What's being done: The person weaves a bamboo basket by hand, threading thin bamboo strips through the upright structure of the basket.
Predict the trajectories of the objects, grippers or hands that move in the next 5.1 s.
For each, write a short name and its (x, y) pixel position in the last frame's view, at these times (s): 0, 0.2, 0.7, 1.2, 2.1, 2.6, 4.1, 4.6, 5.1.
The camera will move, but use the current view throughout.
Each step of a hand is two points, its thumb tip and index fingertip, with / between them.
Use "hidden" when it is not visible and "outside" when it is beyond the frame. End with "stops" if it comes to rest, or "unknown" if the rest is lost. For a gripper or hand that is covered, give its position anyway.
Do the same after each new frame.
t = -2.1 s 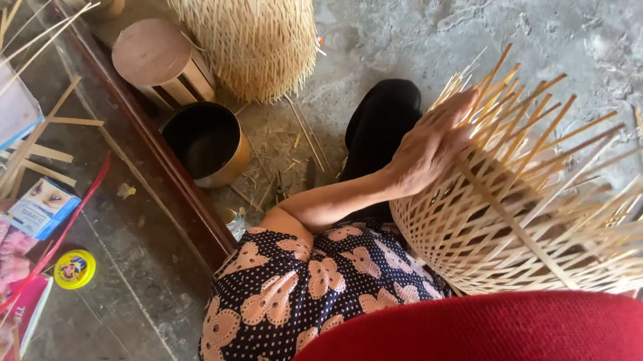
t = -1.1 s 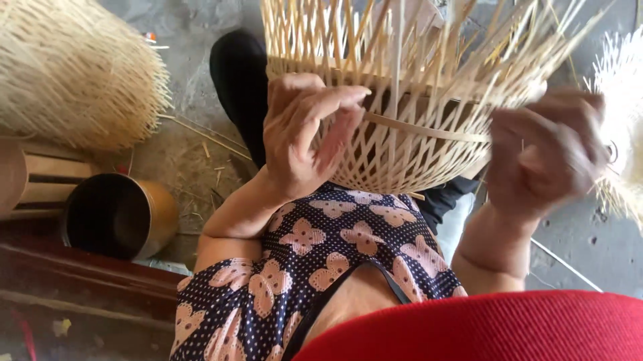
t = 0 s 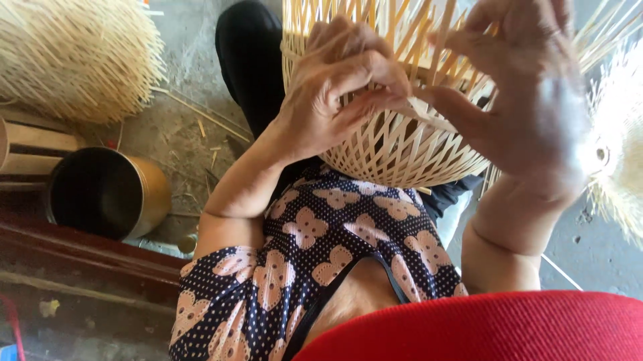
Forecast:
partly woven bamboo basket: (402, 90) (401, 86) (399, 84) (407, 85) (409, 80) (415, 79) (419, 77) (424, 76) (423, 83)
left hand: (410, 97)/(401, 87) (408, 81)/(401, 74) (399, 58)/(397, 40) (423, 75)/(413, 71) (432, 67)/(438, 43) (445, 67)/(457, 32) (447, 76)/(472, 55) (439, 72)/(463, 36) (444, 69)/(466, 26)
right hand: (425, 97)/(441, 45) (415, 88)/(436, 75) (415, 81)/(430, 63) (430, 73)/(453, 66) (499, 78)/(512, 64) (484, 83)/(504, 53) (478, 71)/(523, 54) (499, 102)/(509, 95) (441, 137)/(453, 128)

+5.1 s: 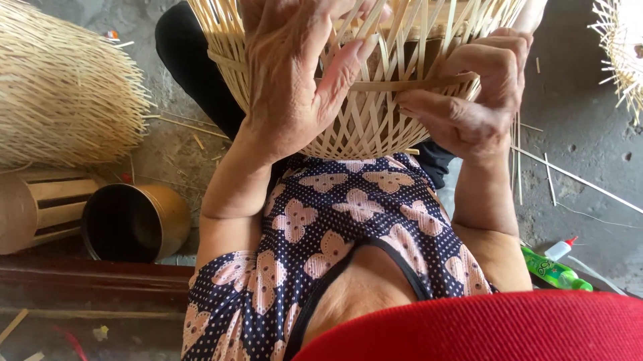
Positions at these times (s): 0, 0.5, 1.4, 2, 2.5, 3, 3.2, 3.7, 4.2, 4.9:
partly woven bamboo basket: (352, 58) (346, 58) (349, 52) (348, 51) (350, 48) (343, 52) (347, 55) (352, 53) (342, 51) (365, 66)
left hand: (367, 37)/outside (368, 34)/outside (368, 30)/outside (375, 89)/(350, 49) (374, 116)/(358, 65) (374, 114)/(366, 71) (371, 111)/(367, 71) (376, 105)/(368, 60) (168, 32)/outside (211, 56)/(191, 16)
right hand: (397, 108)/(400, 97) (393, 108)/(392, 111) (382, 102)/(377, 110) (449, 19)/outside outside outside outside outside (579, 14)/outside (546, 28)/outside

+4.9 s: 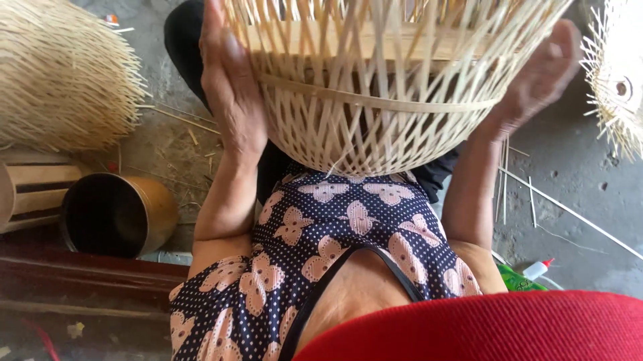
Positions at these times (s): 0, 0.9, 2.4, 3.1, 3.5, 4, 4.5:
partly woven bamboo basket: (377, 70) (366, 63) (366, 56) (381, 69) (377, 69) (373, 61) (371, 60)
left hand: (224, 45)/(206, 1) (418, 54)/(402, 22) (398, 39)/(431, 8) (206, 35)/outside (223, 30)/outside (370, 138)/(349, 109) (371, 93)/(369, 70)
right hand: (550, 51)/(567, 25) (437, 83)/(453, 67) (494, 24)/(520, 8) (576, 68)/(565, 24) (580, 52)/(593, 35) (385, 122)/(389, 121) (466, 69)/(473, 52)

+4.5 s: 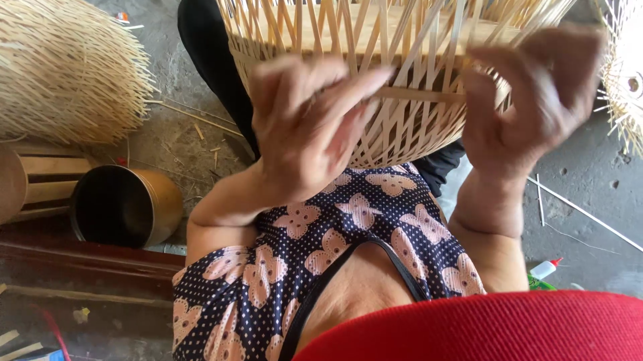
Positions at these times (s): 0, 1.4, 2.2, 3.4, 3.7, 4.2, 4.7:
partly woven bamboo basket: (377, 62) (372, 60) (371, 66) (371, 60) (374, 59) (374, 57) (387, 54)
left hand: (376, 94)/(375, 71) (414, 83)/(400, 69) (393, 36)/outside (433, 55)/(441, 45) (432, 53)/(441, 34) (425, 33)/outside (424, 37)/outside
right hand: (470, 71)/(476, 55) (401, 58)/(433, 29) (421, 87)/(437, 61) (450, 45)/(461, 28) (492, 29)/(506, 10) (480, 47)/(489, 32) (456, 59)/(488, 29)

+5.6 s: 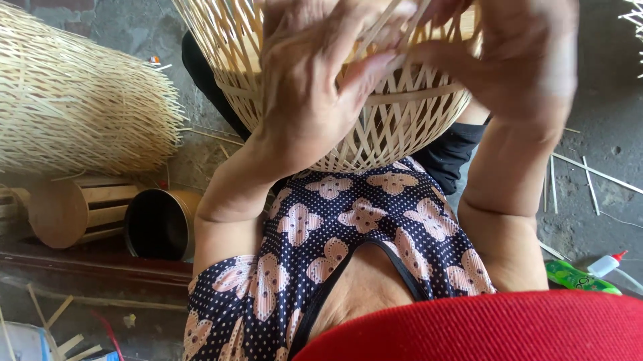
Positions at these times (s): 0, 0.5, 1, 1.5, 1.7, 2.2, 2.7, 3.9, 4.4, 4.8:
partly woven bamboo basket: (342, 65) (348, 66) (340, 68) (322, 69) (317, 75) (335, 66) (329, 65) (332, 69) (331, 72) (326, 77)
left hand: (388, 53)/outside (381, 47)/outside (370, 45)/outside (332, 66)/outside (339, 57)/(310, 15) (374, 67)/(344, 6) (381, 69)/(357, 0) (367, 58)/outside (363, 53)/(338, 4) (354, 60)/(347, 55)
right hand: (421, 49)/(435, 21) (483, 93)/(487, 82) (463, 76)/(467, 69) (477, 107)/(478, 100) (489, 99)/(490, 89) (470, 50)/(468, 15) (410, 61)/(418, 23) (417, 44)/(423, 22) (399, 37)/(409, 3) unknown

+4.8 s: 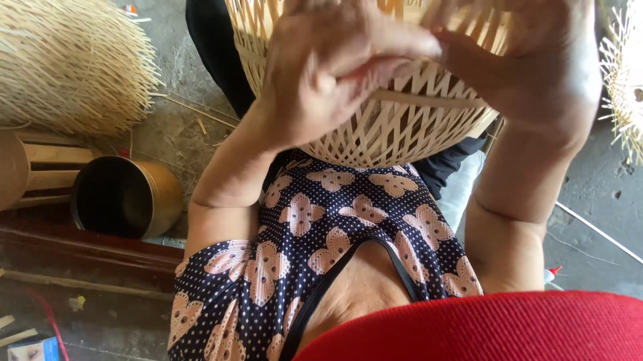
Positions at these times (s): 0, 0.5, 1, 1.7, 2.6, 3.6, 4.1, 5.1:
partly woven bamboo basket: (377, 62) (375, 61) (368, 58) (362, 64) (379, 62) (383, 75) (388, 67) (401, 77)
left hand: (409, 49)/(410, 42) (400, 56)/(387, 33) (371, 33)/(374, 4) (391, 51)/outside (392, 75)/(408, 64) (401, 108)/(426, 105) (381, 44)/(398, 46) (232, 51)/(221, 14)

